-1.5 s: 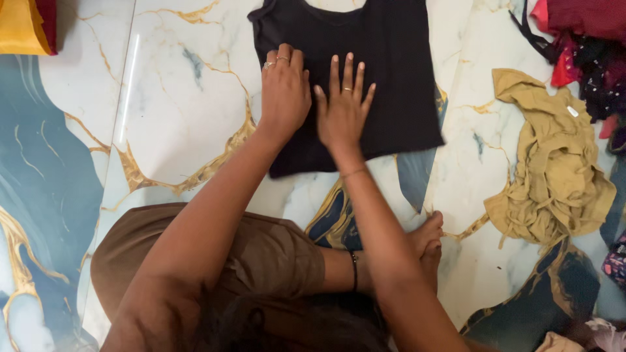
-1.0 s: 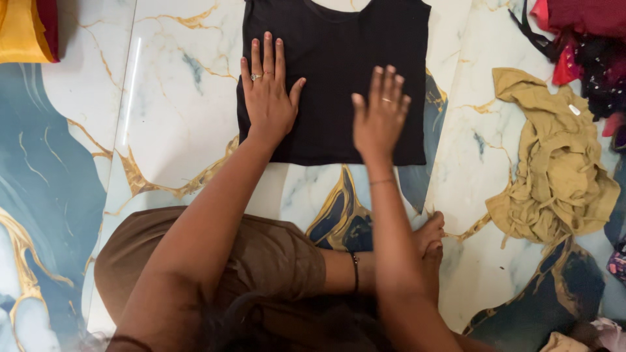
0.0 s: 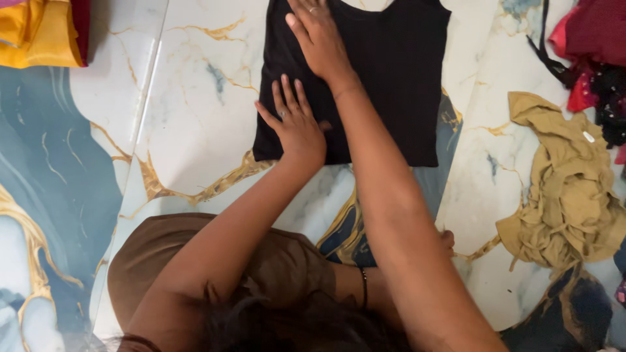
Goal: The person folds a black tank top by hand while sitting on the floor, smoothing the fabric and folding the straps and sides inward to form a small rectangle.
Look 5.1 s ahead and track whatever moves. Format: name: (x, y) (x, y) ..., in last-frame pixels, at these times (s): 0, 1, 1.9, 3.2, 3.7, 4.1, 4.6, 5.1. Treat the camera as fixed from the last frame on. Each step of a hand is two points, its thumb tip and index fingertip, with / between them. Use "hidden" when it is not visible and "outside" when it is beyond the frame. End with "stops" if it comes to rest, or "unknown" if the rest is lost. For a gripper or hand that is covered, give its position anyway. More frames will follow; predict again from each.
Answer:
black tank top: (352, 83) (358, 89) (347, 75) (351, 69) (351, 76) (357, 85) (335, 118) (346, 131)
left hand: (327, 123)/(296, 79) (326, 95)/(306, 57) (319, 86)/(300, 51) (318, 80)/(301, 42) (309, 71)/(292, 36) (272, 61)/(258, 41) (252, 92)/(229, 55) (268, 65)/(259, 54)
right hand: (292, 17)/outside (330, 95)/(348, 60) (421, 6)/outside unknown

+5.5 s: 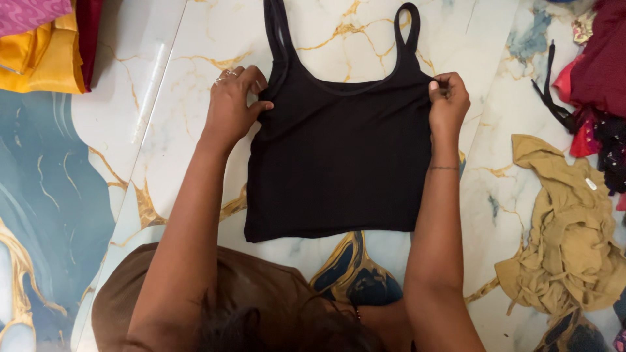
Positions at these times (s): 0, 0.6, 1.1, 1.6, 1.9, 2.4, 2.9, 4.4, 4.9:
black tank top: (342, 153) (345, 151) (345, 143) (342, 136) (334, 137) (345, 108) (344, 125) (339, 124) (330, 135)
left hand: (270, 105)/(260, 88) (265, 81)/(255, 80) (255, 72)/(247, 77) (243, 70)/(240, 58) (300, 107)/(283, 82) (305, 118)/(275, 71) (313, 116)/(287, 84) (303, 111)/(285, 75) (297, 121)/(274, 81)
right hand: (432, 82)/(433, 83) (434, 81)/(436, 83) (445, 75)/(446, 74) (442, 67)/(448, 55) (359, 99)/(364, 76) (374, 106)/(399, 76) (439, 87)/(445, 74) (346, 141)/(360, 107) (405, 120)/(414, 105)

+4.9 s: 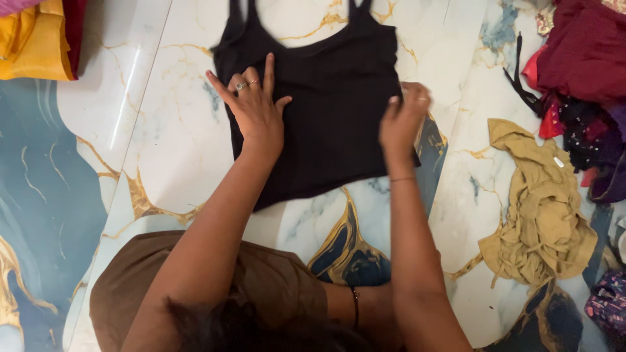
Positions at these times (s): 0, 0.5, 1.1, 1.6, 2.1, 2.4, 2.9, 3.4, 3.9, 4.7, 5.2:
black tank top: (319, 112) (325, 142) (339, 167) (345, 166) (342, 153) (346, 113) (348, 102) (344, 99) (344, 103) (347, 86) (363, 100)
left hand: (286, 98)/(265, 56) (303, 83)/(293, 62) (294, 107)/(267, 61) (306, 87)/(296, 80) (291, 69)/(285, 56) (258, 68)/(266, 14) (332, 124)/(323, 77) (332, 115)/(315, 72) (327, 114)/(311, 70) (313, 100)/(313, 90) (335, 113)/(328, 83)
right hand: (391, 99)/(400, 85) (332, 130)/(328, 98) (405, 111)/(412, 95) (427, 105)/(433, 109) (446, 91)/(441, 91) (440, 62)/(453, 48) (359, 96)/(379, 70) (337, 60)/(351, 29) (348, 103)/(370, 74) (361, 133)/(379, 89) (386, 176)/(401, 111)

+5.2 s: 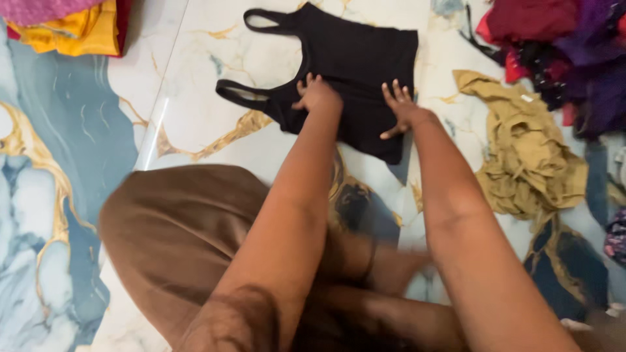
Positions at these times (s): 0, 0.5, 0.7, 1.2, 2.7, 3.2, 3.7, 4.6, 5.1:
black tank top: (350, 80) (357, 73) (347, 74) (344, 73) (342, 79) (343, 83) (344, 90) (352, 99) (379, 94)
left hand: (330, 95)/(321, 75) (330, 131)/(322, 74) (325, 127)/(312, 88) (332, 123)/(303, 96) (320, 97)/(314, 74) (287, 115)/(263, 98) (290, 136)/(276, 131) (310, 106)/(297, 82) (324, 121)/(311, 112)
right hand: (386, 142)/(385, 84) (383, 138)/(386, 74) (386, 134)/(372, 94) (358, 120)/(356, 103) (369, 100)/(379, 75) (410, 124)/(406, 102) (423, 121)/(423, 119) (347, 96)/(351, 65) (399, 82)/(420, 63)

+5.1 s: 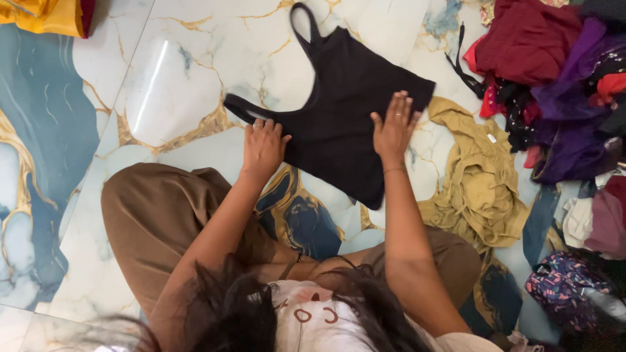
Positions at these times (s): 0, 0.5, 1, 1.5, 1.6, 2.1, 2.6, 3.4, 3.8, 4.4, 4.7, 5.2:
black tank top: (348, 117) (343, 101) (339, 94) (343, 93) (344, 99) (340, 101) (342, 103) (339, 115) (337, 108) (329, 140) stops
left hand: (287, 138)/(277, 126) (285, 145)/(271, 113) (319, 116)/(317, 88) (331, 90)/(326, 60) (330, 80)/(329, 52) (326, 75)/(322, 42) (286, 160)/(288, 140) (288, 161)/(289, 146) (278, 141)/(269, 130) (280, 123)/(268, 123) (281, 109)/(268, 105) (281, 98)/(277, 86)
right hand: (372, 107)/(396, 91) (280, 73)/(292, 46) (331, 116)/(340, 96) (343, 85)/(361, 66) (332, 74)/(345, 52) (392, 86)/(413, 65) (357, 181)/(352, 164) (377, 185)/(375, 171) (394, 159)/(394, 151) (389, 140)/(388, 132) (390, 128)/(391, 128) (386, 124)/(392, 121)

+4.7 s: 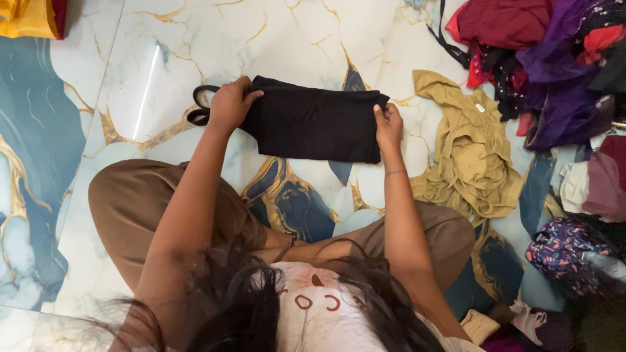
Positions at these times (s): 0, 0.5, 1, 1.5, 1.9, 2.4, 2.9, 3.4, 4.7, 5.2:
left hand: (262, 94)/(248, 91) (260, 82)/(255, 70) (298, 117)/(291, 87) (212, 108)/(208, 86) (198, 103)/(191, 90) (178, 90)/(182, 80) (277, 113)/(270, 88) (285, 110)/(276, 82) (290, 107)/(276, 79) (328, 128)/(323, 98)
right hand: (376, 107)/(377, 108) (370, 103)/(377, 100) (313, 121)/(321, 97) (314, 122)/(321, 98) (315, 122)/(322, 99) (317, 122)/(323, 98) (317, 122)/(324, 97) (316, 120)/(324, 96) (345, 112)/(364, 91) (344, 112)/(363, 89)

